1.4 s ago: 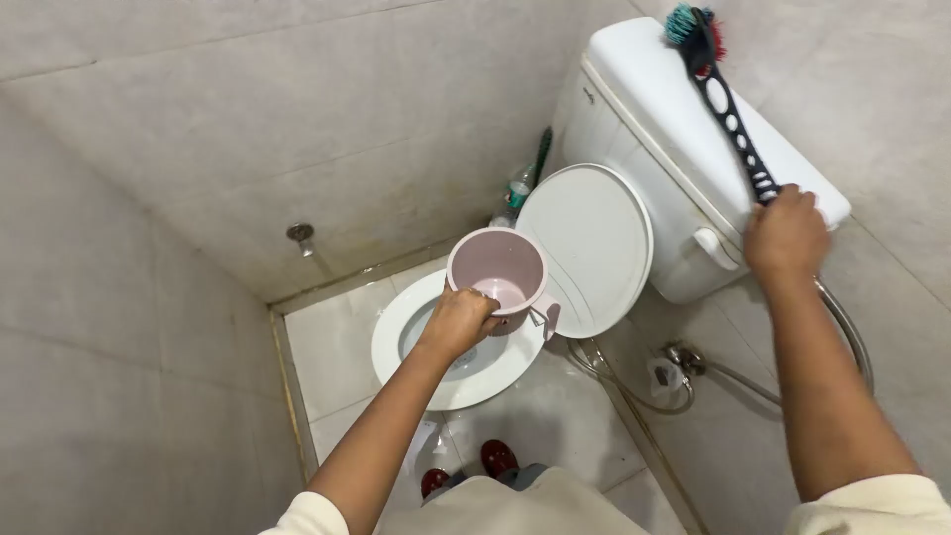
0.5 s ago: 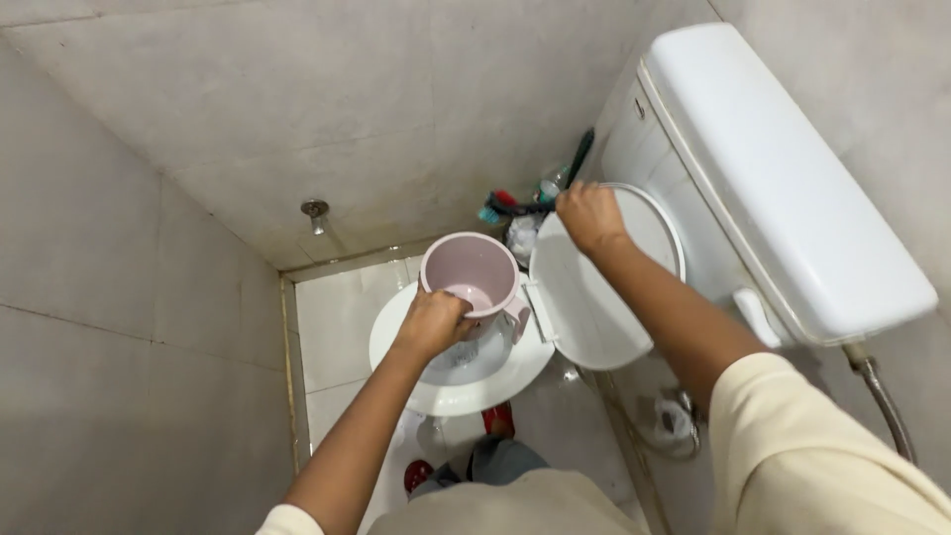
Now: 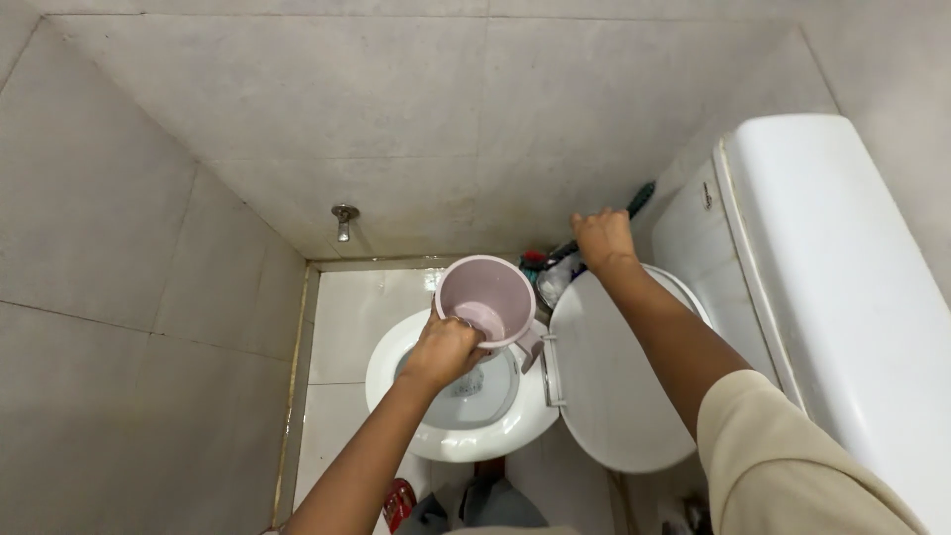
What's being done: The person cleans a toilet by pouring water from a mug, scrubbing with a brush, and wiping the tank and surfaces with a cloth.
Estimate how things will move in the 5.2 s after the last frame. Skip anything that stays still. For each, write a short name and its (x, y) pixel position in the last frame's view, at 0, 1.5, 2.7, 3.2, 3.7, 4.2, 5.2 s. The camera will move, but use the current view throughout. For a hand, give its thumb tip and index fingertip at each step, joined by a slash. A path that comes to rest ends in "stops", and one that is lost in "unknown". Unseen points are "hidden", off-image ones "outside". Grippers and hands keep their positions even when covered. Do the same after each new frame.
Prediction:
pink plastic mug: (486, 302) (492, 292) outside outside outside outside outside
black toilet brush with teal and red bristles: (565, 251) (616, 228) stops
left hand: (483, 353)/(475, 349) (491, 335)/(488, 333) outside outside outside outside outside
right hand: (589, 234)/(584, 227) (551, 266)/(550, 260) outside outside outside outside outside

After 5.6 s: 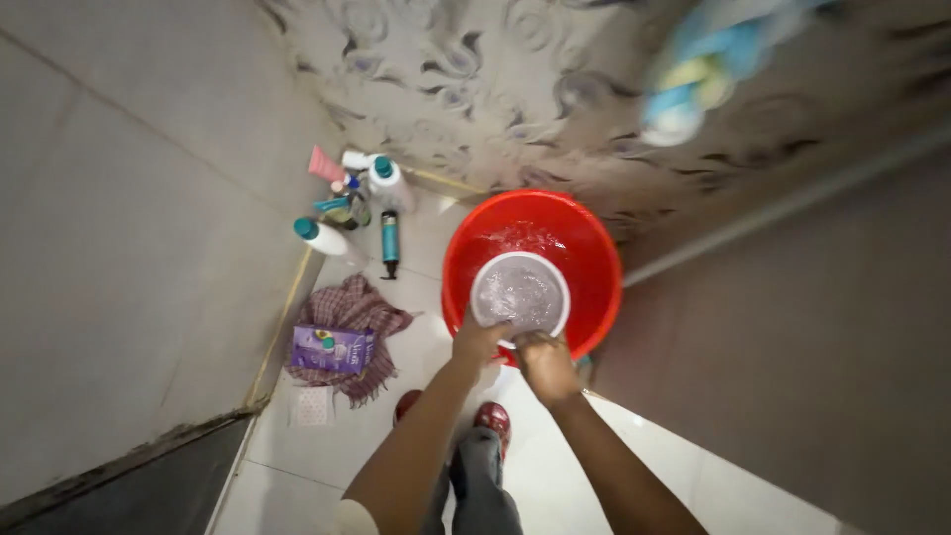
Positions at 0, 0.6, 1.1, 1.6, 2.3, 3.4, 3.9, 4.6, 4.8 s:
pink plastic mug: (520, 299) (598, 361) (654, 483) outside outside outside outside outside outside
left hand: (508, 329)/(476, 305) (542, 389)/(536, 332) (575, 475)/(584, 417) outside outside outside outside outside outside
right hand: (520, 351)/(519, 345) (570, 459)/(580, 462) outside outside outside outside outside outside outside

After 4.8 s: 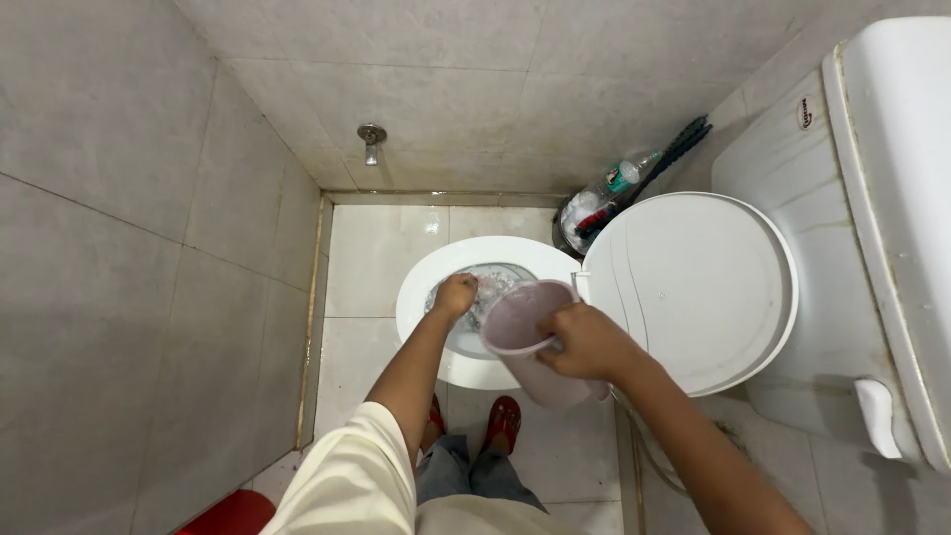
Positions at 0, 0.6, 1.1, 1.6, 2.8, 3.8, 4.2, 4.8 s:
pink plastic mug: (535, 333) (586, 381) (526, 404) (587, 381) (487, 358) (483, 344) (537, 322) (518, 330)
left hand: (473, 280)/(479, 284) (492, 321)/(495, 324) (471, 332)/(477, 334) (524, 408)/(561, 374) (532, 364)/(521, 319) (540, 396)/(548, 348) (539, 379)/(536, 343) (517, 384)/(502, 375)
right hand: (545, 358)/(546, 346) (584, 397)/(587, 378) (539, 447)/(550, 431) (591, 411)/(596, 393) (527, 278)/(511, 283) (543, 345)/(531, 353) (559, 366)/(543, 356) (547, 351)/(536, 358)

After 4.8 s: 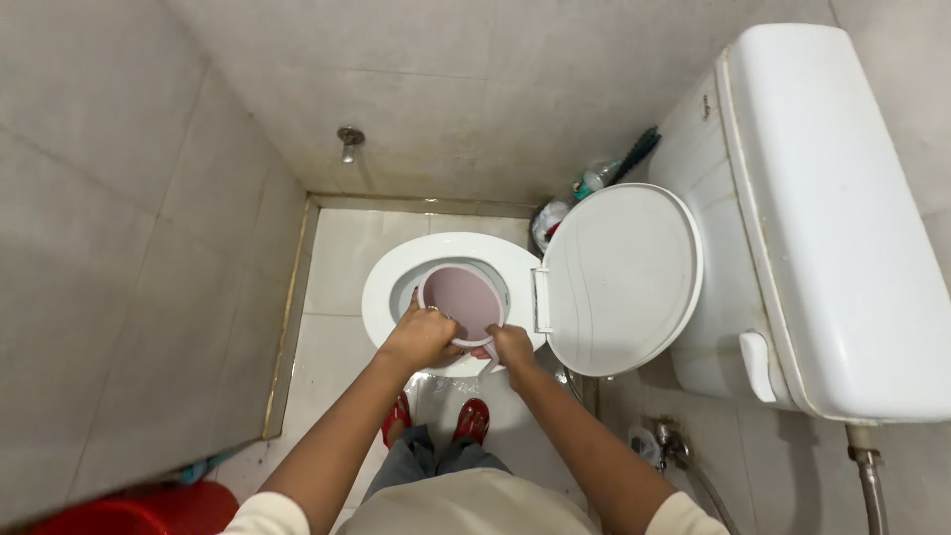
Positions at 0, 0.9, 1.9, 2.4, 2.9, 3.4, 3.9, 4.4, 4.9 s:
pink plastic mug: (461, 305) (326, 392) outside outside outside outside outside outside outside
left hand: (454, 351)/(442, 343) (330, 448)/(327, 447) outside outside outside outside outside outside outside
right hand: (489, 326)/(481, 335) (374, 388)/(372, 398) outside outside outside outside outside outside outside

